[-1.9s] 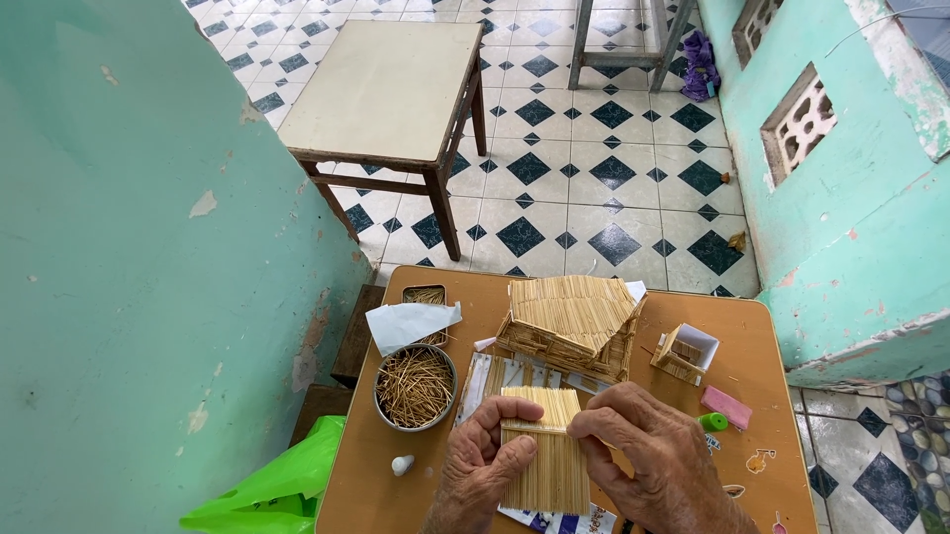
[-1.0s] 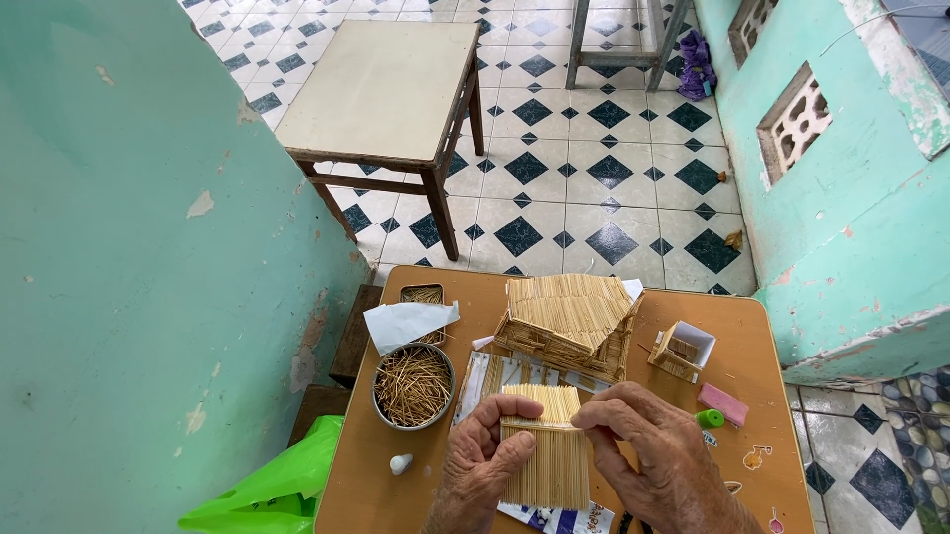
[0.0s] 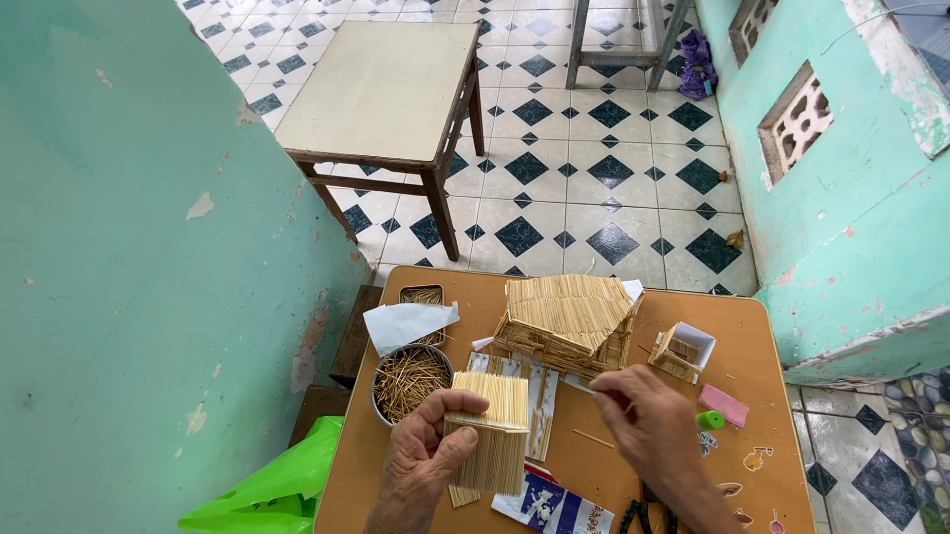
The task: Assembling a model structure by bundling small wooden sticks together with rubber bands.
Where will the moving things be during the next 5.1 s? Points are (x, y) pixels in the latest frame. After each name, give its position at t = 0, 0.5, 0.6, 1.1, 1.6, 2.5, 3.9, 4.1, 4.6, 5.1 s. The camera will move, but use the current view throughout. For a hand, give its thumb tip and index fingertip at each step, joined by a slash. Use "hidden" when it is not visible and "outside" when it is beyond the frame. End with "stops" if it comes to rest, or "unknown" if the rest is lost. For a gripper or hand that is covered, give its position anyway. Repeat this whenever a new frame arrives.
small box made of wooden sticks: (488, 430) (498, 436) (501, 436) (502, 440) (505, 442) (537, 450) (558, 452) stops
thin wooden stick: (583, 389) hidden hidden hidden hidden (570, 449) hidden hidden (588, 460) (581, 458)
left hand: (469, 430)/(480, 409) (478, 433)/(490, 417) (481, 434)/(493, 417) (483, 436)/(495, 419) (485, 437)/(497, 420) (540, 452)/(531, 432) (559, 458)/(554, 436) (564, 460)/(560, 433) (568, 461)/(564, 440) (568, 462)/(562, 444)
right hand: (596, 401)/(595, 388) (567, 372)/(572, 358) (566, 374)/(571, 357) (575, 372)/(568, 364) (568, 372)/(570, 372) (581, 447)/(589, 450) (620, 456)/(605, 427) (612, 474)/(602, 450) (596, 460)/(602, 456) (588, 463)/(593, 454)

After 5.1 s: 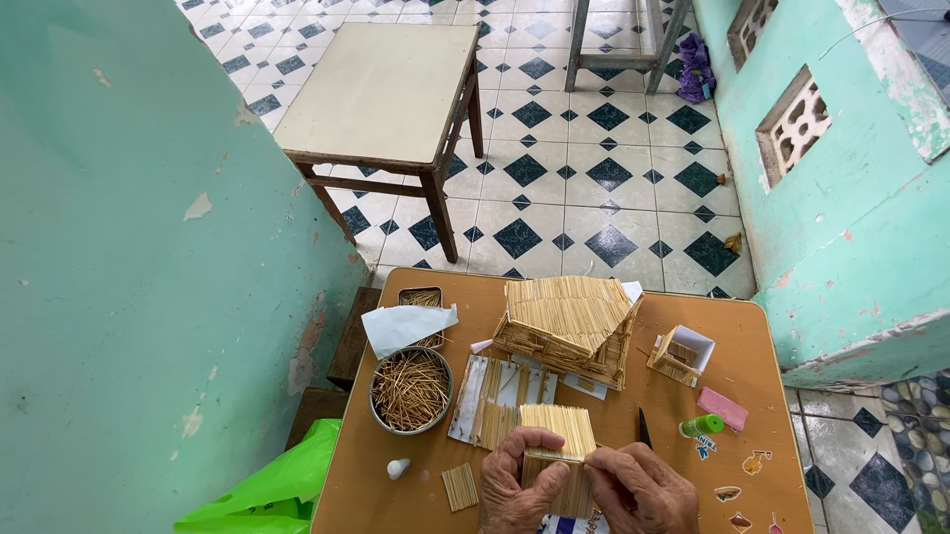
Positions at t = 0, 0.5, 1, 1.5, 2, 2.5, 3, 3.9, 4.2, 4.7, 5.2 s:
thin wooden stick: (579, 461) (571, 459) (568, 451) (565, 452) (601, 445) (568, 457) stops
left hand: (566, 465)/(560, 447) (567, 464)/(559, 445) (560, 457)/(554, 434) (556, 456)/(549, 436) (553, 457)/(547, 434) (549, 462)/(545, 439) (551, 460)/(547, 439) (556, 468)/(548, 437) (552, 465)/(545, 436) (551, 468)/(544, 424) (555, 467)/(546, 436)
right hand: (586, 466)/(591, 457) (583, 469)/(585, 456) (583, 463)/(583, 446) (575, 459)/(577, 445) (613, 455)/(611, 439) (582, 468)/(582, 453) (584, 461)/(577, 445) (581, 463)/(580, 450) (578, 463)/(576, 445) (577, 461)/(575, 454) (575, 460)/(575, 455)

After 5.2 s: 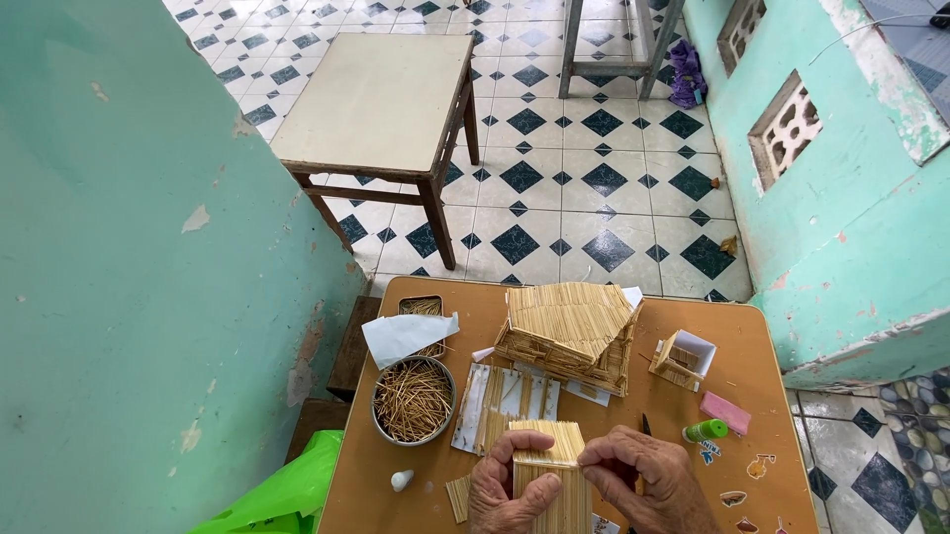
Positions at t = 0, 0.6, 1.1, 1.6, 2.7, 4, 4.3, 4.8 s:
small box made of wooden sticks: (552, 472) (559, 463) (606, 447) (608, 439) (607, 427) (605, 419) stops
thin wooden stick: (572, 466) (608, 451) (652, 461) (647, 460) (635, 454) (603, 450) (611, 452) (597, 474)
left hand: (560, 476)/(549, 445) (557, 475)/(551, 432) (590, 457)/(600, 424) (587, 450)/(596, 405) (584, 417)/(583, 388) (589, 438)/(571, 385) (587, 445)/(592, 431) (526, 474)/(545, 458)
right hand: (580, 468)/(580, 464) (622, 461)/(616, 451) (662, 470)/(660, 461) (657, 466)/(655, 459) (644, 464)/(644, 452) (611, 456)/(606, 450) (625, 459)/(619, 449) (607, 476)/(602, 465)

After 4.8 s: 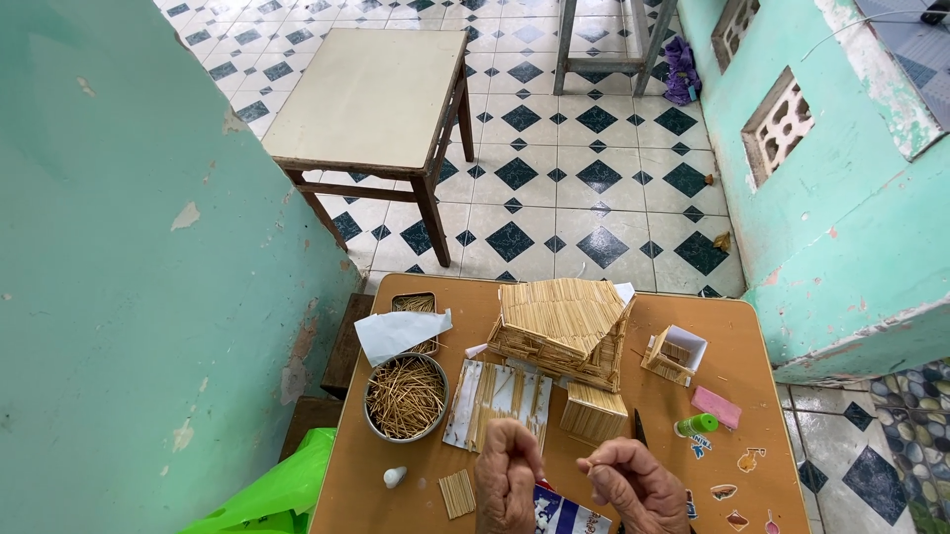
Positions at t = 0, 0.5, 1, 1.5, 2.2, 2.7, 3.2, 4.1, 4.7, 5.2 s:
thin wooden stick: (588, 469) (561, 473) (552, 474) (567, 483) (558, 483) (605, 486) (652, 483) (596, 495) (557, 503) hidden
left hand: (517, 470)/(536, 453) (565, 479)/(561, 458) (545, 472)/(546, 464) (554, 488)/(555, 476) (547, 477)/(549, 478) (560, 480)/(557, 475) (481, 480)/(481, 474) (544, 520)/(542, 513) (532, 510)/(536, 500) (519, 490)/(515, 490)
right hand: (598, 471)/(592, 460) (569, 476)/(565, 472) (591, 470)/(591, 458) (576, 493)/(584, 486) (565, 491)/(563, 479) (619, 490)/(615, 494) (664, 494)/(660, 489) outside (563, 502)/(564, 509) (562, 494)/(552, 479)

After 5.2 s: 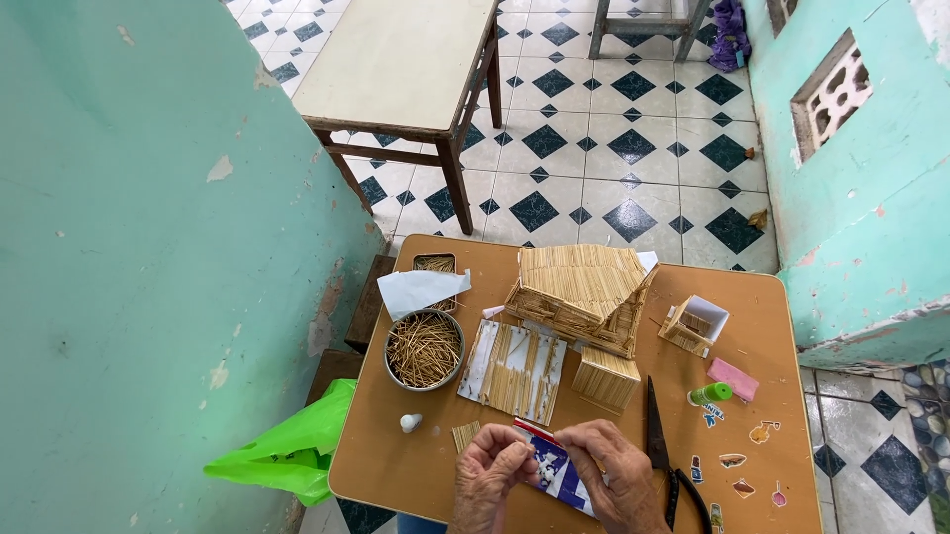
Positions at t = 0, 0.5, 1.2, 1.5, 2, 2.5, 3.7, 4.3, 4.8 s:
thin wooden stick: hidden hidden hidden hidden (532, 467) (535, 468) (540, 463) (555, 469) (554, 464)
left hand: (527, 443)/(524, 443) (521, 464)/(519, 463) (522, 470)/(517, 466) (519, 470)/(517, 466) (526, 467)/(528, 464) (532, 473)/(535, 468) (536, 465)/(539, 473) (551, 474)/(553, 472) (549, 469)/(550, 473)
right hand: (570, 448)/(560, 434) (559, 469)/(550, 449) (539, 456)/(543, 449) (562, 452)/(551, 452) (539, 476)/(537, 459) (538, 468)/(545, 466) (544, 469)/(546, 467) (571, 468)/(563, 474) (560, 467)/(561, 469)

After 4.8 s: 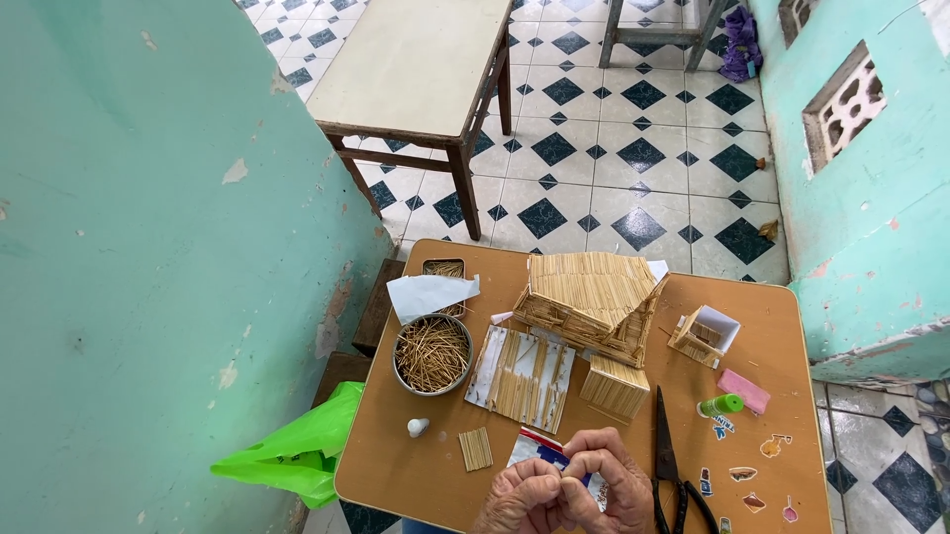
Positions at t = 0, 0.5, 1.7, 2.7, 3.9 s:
left hand: (555, 479)/(557, 483) (554, 474)/(551, 485) (548, 474)/(547, 482) (550, 476)/(558, 483) (517, 448)/(555, 435)
right hand: (568, 477)/(568, 479) (563, 473)/(565, 477) (560, 476)/(556, 479) (558, 472)/(556, 475) (584, 463)/(584, 460)

